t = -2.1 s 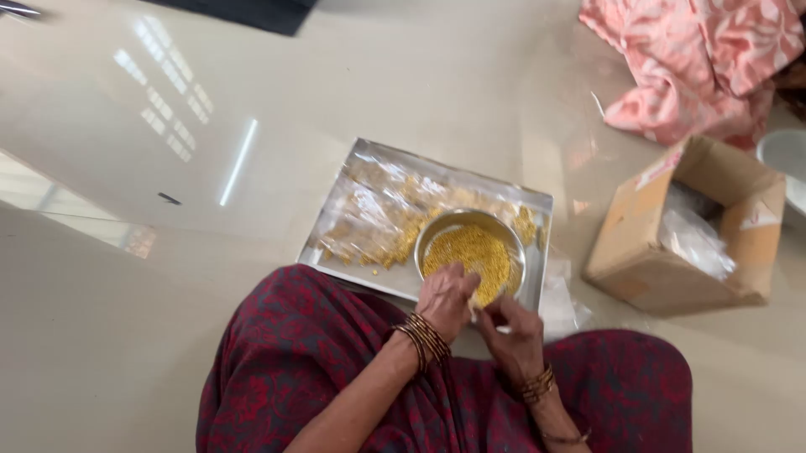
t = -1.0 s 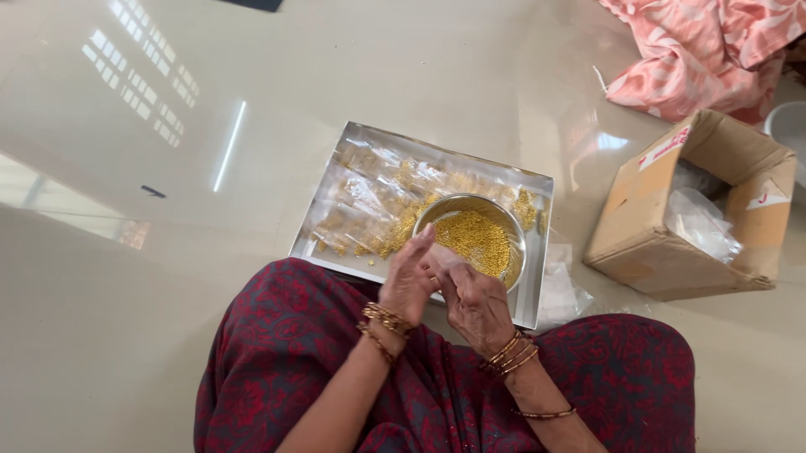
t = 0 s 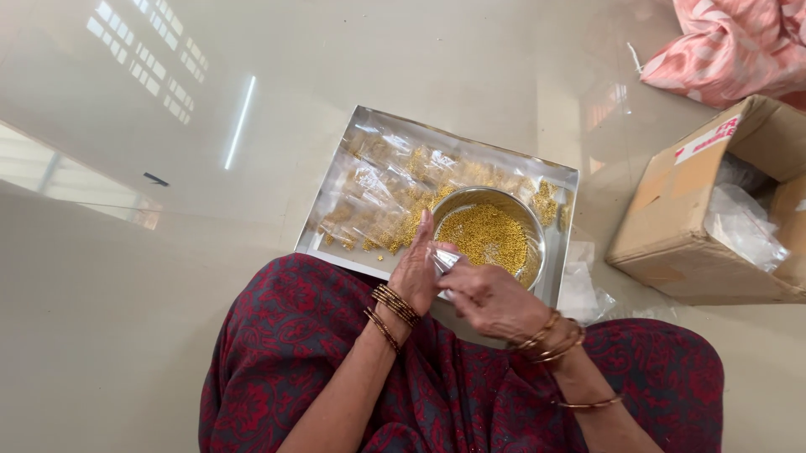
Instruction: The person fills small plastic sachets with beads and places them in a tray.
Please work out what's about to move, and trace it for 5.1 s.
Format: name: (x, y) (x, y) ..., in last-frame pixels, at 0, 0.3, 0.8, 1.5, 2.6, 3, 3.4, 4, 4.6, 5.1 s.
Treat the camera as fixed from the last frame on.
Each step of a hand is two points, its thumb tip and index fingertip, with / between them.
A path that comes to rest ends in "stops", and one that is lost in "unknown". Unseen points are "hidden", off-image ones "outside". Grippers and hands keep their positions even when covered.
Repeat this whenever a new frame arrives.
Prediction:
small clear plastic sachet: (446, 260) (440, 262) (441, 256) (402, 242) (454, 254) (454, 261) (452, 259) (449, 260) stops
left hand: (418, 218)/(432, 217) (415, 214)/(464, 256) (407, 219)/(456, 242) (362, 205)/(409, 224) (417, 214)/(455, 235) (422, 223)/(468, 252) (424, 225)/(465, 258) (417, 219)/(463, 243) (403, 214)/(454, 244) (409, 217)/(458, 247)
right hand: (457, 298)/(440, 292) (448, 270)/(451, 260) (471, 254)/(471, 248) (451, 290)/(444, 248) (490, 253)/(489, 248) (473, 246)/(476, 244) (469, 246)/(475, 242) (507, 239)/(506, 245) (443, 296)/(456, 289) (478, 246)/(477, 242)

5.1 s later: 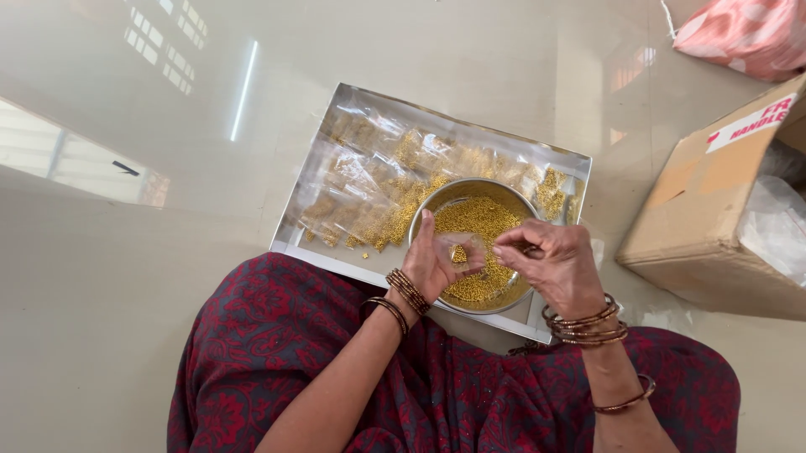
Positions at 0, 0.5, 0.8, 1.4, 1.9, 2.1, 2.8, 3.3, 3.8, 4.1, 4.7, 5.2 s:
small clear plastic sachet: (460, 252) (466, 253) (477, 241) (478, 272) (465, 293) (470, 304) (472, 312) (366, 254) (395, 247) (400, 228) (410, 241) (410, 241)
small clear plastic sachet: hidden hidden hidden hidden hidden hidden hidden hidden hidden hidden (599, 282) (631, 286)
left hand: (421, 208)/(475, 241) (431, 208)/(484, 240) (473, 239)/(494, 235) (502, 267)/(513, 261) (485, 259)/(494, 257) (472, 253)/(478, 251) (479, 263)/(480, 255) (371, 220)/(365, 224) (393, 232)/(394, 231) (411, 230)/(413, 230) (403, 229)/(386, 202) (424, 233)/(419, 230)
right hand: (496, 246)/(496, 242) (479, 281)/(483, 252) (502, 254)/(512, 258) (524, 271)/(541, 270) (525, 275)/(529, 261) (519, 270)/(522, 258) (512, 279)/(507, 267) (545, 260)/(567, 257) (540, 259)/(559, 253) (573, 266)/(577, 258) (593, 319)/(613, 304) (671, 285)/(676, 283)

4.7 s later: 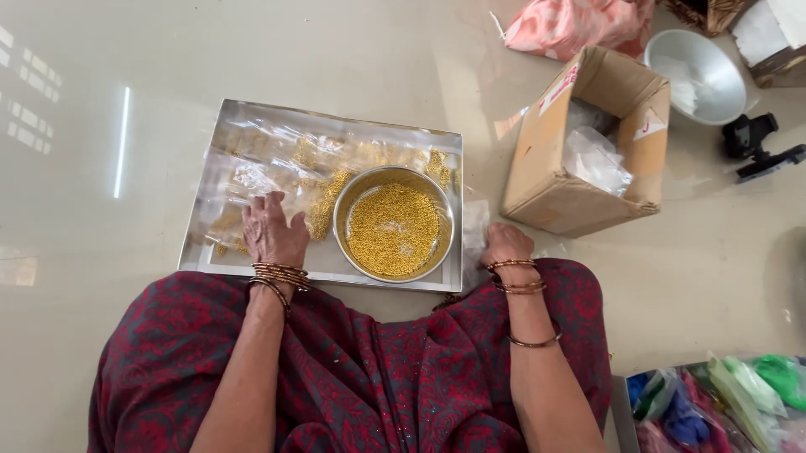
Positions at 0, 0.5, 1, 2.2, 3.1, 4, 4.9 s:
small clear plastic sachet: (479, 233) (497, 225) (439, 259) (410, 287) (384, 261) (386, 246) (328, 234)
left hand: (300, 217)/(278, 196) (317, 213)/(312, 212) (415, 242)/(425, 239) (396, 260)/(394, 262) (372, 226)/(378, 218) (382, 226)/(389, 224) (287, 207)/(333, 223)
right hand: (481, 264)/(493, 248) (522, 215)/(526, 214) (441, 243)/(444, 237) (426, 273)/(424, 264) (389, 286)/(366, 264) (383, 278)/(373, 248) (393, 265)/(402, 205)

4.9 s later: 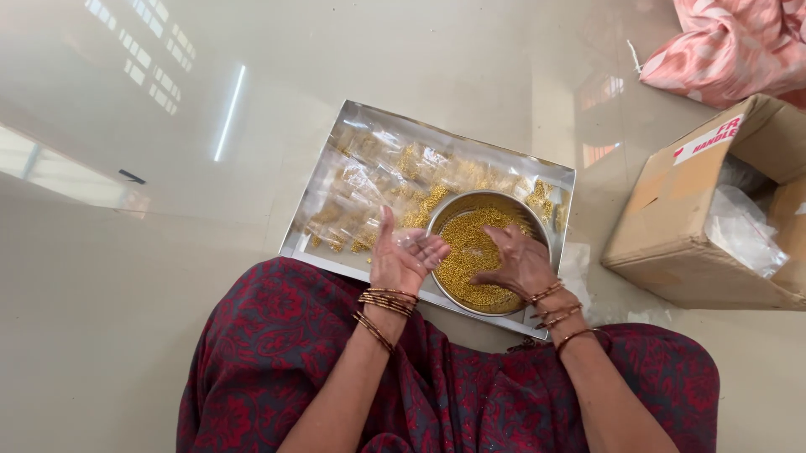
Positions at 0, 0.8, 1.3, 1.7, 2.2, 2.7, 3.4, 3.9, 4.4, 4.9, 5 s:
small clear plastic sachet: (413, 245) (414, 243) (440, 248) (457, 260) (456, 267) (458, 264) (475, 249) (484, 238) (480, 252) (469, 268) (477, 264)
left hand: (381, 212)/(419, 234) (388, 212)/(418, 230) (413, 210)/(433, 239) (441, 220)/(453, 240) (439, 230)/(457, 239) (441, 230)/(462, 238) (448, 224)/(469, 249) (480, 252)/(480, 238) (472, 247)/(477, 224) (482, 263)/(484, 250) (480, 262)/(481, 247)
right hand: (468, 288)/(487, 228) (459, 299)/(483, 255) (467, 282)/(466, 278) (485, 260)/(484, 255) (467, 259)/(465, 261) (471, 260)/(467, 255) (489, 257)/(490, 258) (504, 256)/(510, 252) (514, 250)/(515, 243) (485, 258)/(486, 250) (495, 247)/(495, 240)

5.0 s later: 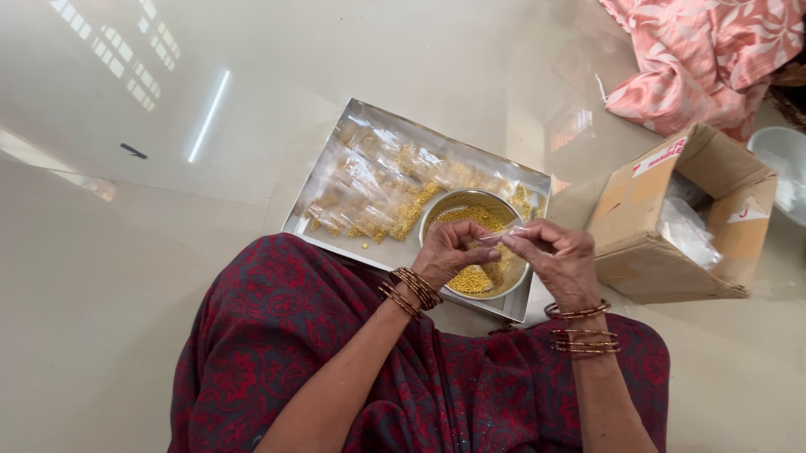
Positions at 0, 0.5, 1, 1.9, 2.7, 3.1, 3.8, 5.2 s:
small clear plastic sachet: (495, 253) (489, 244) (409, 224) (410, 207) stops
small clear plastic sachet: hidden hidden hidden (552, 269) (548, 259) (491, 248) (479, 257) (475, 270)
left hand: (492, 255)/(493, 243) (483, 247)/(480, 245) (414, 215)/(406, 214) (417, 228)/(410, 212) (488, 252)/(484, 250) (471, 249)/(473, 249) (466, 256)/(460, 243) (454, 273)/(462, 272)
right hand: (509, 240)/(509, 234) (526, 227)/(525, 218) (517, 268)/(540, 259) (549, 298)/(558, 288) (577, 272)/(571, 268) (515, 254)/(508, 255) (500, 260)/(492, 261) (469, 300)/(475, 286)

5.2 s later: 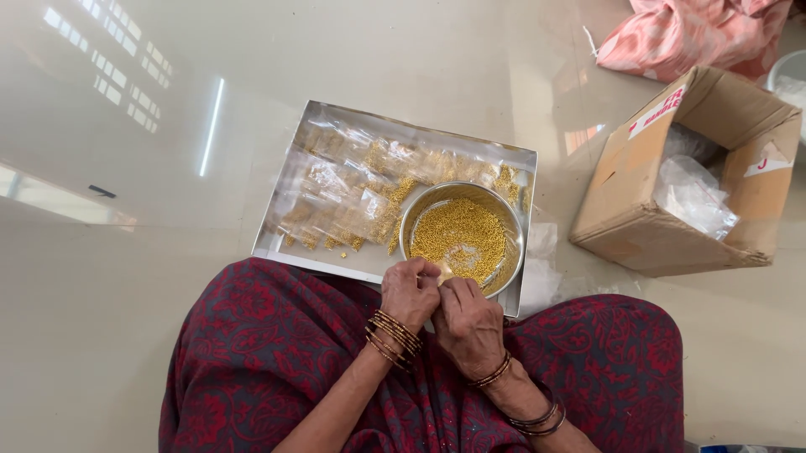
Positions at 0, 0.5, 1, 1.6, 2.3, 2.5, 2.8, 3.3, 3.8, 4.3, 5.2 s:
small clear plastic sachet: (445, 272) (441, 272) (442, 286) (447, 278) (423, 253) (423, 256) (424, 262) (434, 259) (423, 260) (407, 247) (418, 247)
left hand: (427, 275)/(436, 273) (438, 275)/(443, 278) (438, 268)/(431, 278) (450, 270)/(435, 246) (406, 225)/(426, 236) (403, 224)/(426, 238) (405, 224)/(426, 241) (414, 227)/(440, 252) (398, 225)/(432, 248) (376, 216)/(409, 236) (385, 215)/(422, 236)
right hand: (437, 307)/(440, 292) (449, 297)/(449, 292) (441, 315)/(438, 293) (456, 290)/(456, 285) (428, 277)/(409, 248) (423, 291)/(407, 261) (443, 270)/(422, 259) (430, 267)/(428, 245) (470, 248)/(489, 229) (425, 278)/(429, 240) (435, 280)/(446, 267)

